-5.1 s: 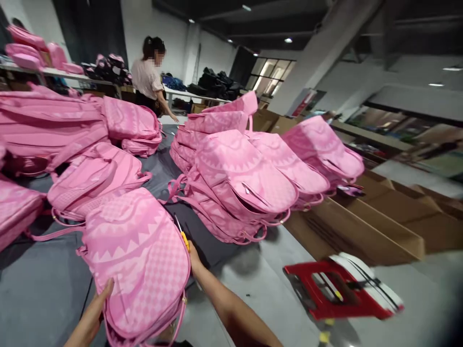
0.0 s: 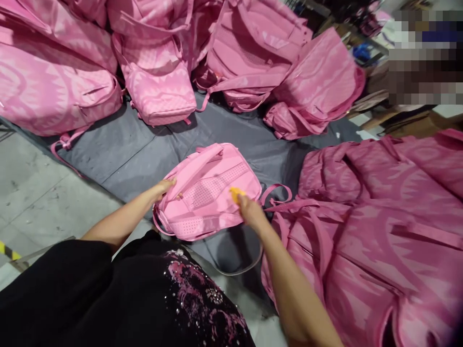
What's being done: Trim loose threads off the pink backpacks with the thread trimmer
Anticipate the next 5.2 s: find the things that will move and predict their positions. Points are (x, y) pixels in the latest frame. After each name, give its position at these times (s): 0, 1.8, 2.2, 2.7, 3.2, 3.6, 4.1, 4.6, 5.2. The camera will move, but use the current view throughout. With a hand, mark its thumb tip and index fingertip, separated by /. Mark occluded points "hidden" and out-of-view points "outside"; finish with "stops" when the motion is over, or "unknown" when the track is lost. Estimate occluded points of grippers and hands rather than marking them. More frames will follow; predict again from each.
yellow trimmer tool with metal tip: hidden (279, 249) (221, 271) (200, 255) (210, 250) (207, 243) (209, 252) (178, 259) (184, 263)
pink patterned backpack: hidden (209, 191) (214, 191) (214, 191) (218, 189) (206, 190) (214, 187) (218, 185) (217, 189)

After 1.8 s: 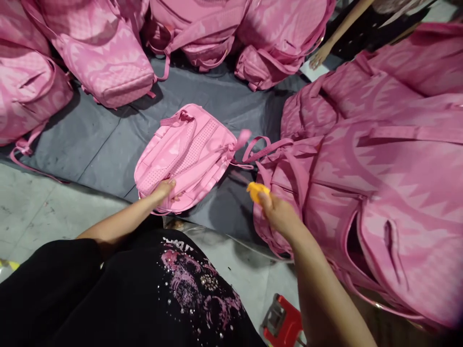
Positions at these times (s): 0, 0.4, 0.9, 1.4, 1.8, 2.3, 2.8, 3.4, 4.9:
yellow trimmer tool with metal tip: (258, 192) (210, 228) (191, 221) (199, 214) (196, 209) (198, 216) (171, 229) (176, 231) hidden
pink patterned backpack: (185, 159) (188, 156) (189, 157) (192, 154) (182, 159) (187, 153) (190, 150) (190, 154) (186, 169)
left hand: (178, 180)/(181, 182) (181, 181)/(177, 169) (160, 162)/(162, 169) (156, 160)/(160, 165) (148, 150)/(162, 156) (149, 148)/(169, 159) (157, 148)/(172, 161) (188, 189)/(200, 174) (182, 162)/(196, 164)
right hand: (256, 193)/(253, 204) (212, 230)/(215, 236) (187, 222)/(191, 226) (189, 217)/(194, 222) (191, 210)/(195, 214) (197, 218)/(197, 221) (168, 239)/(170, 242) (175, 234)/(175, 237) unknown

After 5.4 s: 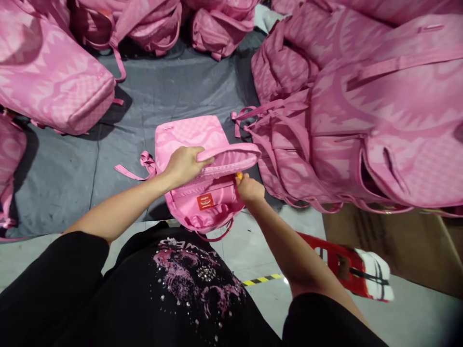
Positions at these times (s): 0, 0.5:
yellow trimmer tool with metal tip: (239, 177) (227, 211)
right hand: (238, 179)/(246, 181) (229, 201)/(224, 213)

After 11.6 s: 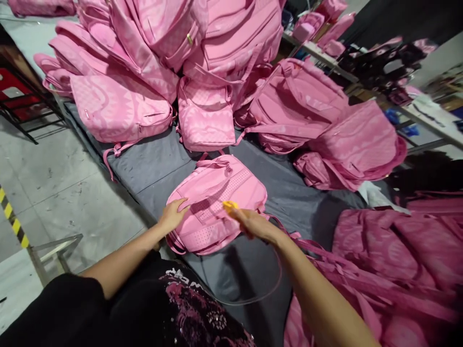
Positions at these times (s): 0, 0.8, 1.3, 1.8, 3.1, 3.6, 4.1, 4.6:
yellow trimmer tool with metal tip: hidden (281, 208) (276, 276) (258, 290) (221, 293) (190, 290) (188, 290) outside
pink patterned backpack: (215, 203) (216, 208) (216, 208) (230, 216) (225, 205) (227, 209) (225, 206) (312, 266)
left hand: (187, 206)/(187, 202) (202, 230)/(198, 205) (211, 226)/(215, 232) (201, 226)/(200, 213) (196, 195)/(204, 213) (201, 215)/(200, 208) (199, 249)/(222, 245) (265, 244)/(272, 203)

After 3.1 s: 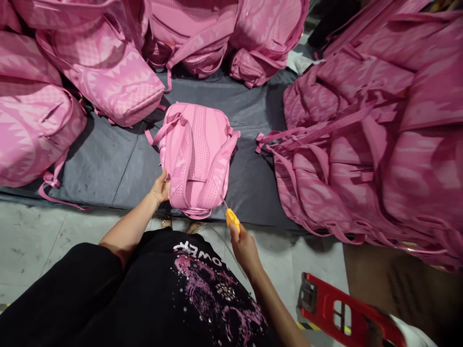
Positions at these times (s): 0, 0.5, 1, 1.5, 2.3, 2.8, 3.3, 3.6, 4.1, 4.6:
yellow trimmer tool with metal tip: (232, 220) (212, 237) (211, 237) (255, 247) (249, 242) (251, 239) (252, 237) (253, 235) (251, 227) (224, 211)
pink patterned backpack: (195, 157) (197, 159) (195, 157) (272, 151) (226, 170) (254, 196) (225, 185) (222, 181) (227, 177) (228, 176)
left hand: (166, 168)/(184, 176) (180, 180)/(176, 175) (200, 205)/(214, 189) (233, 162)/(217, 123) (203, 162)/(215, 156) (268, 202)/(261, 205) (240, 162)/(230, 167) (230, 151)/(222, 157) (245, 159)/(233, 164) (253, 168)/(242, 170)
right hand: (232, 225)/(228, 227) (211, 241)/(212, 242) (209, 237)/(209, 240) (253, 256)/(241, 250) (249, 250)/(236, 254) unknown

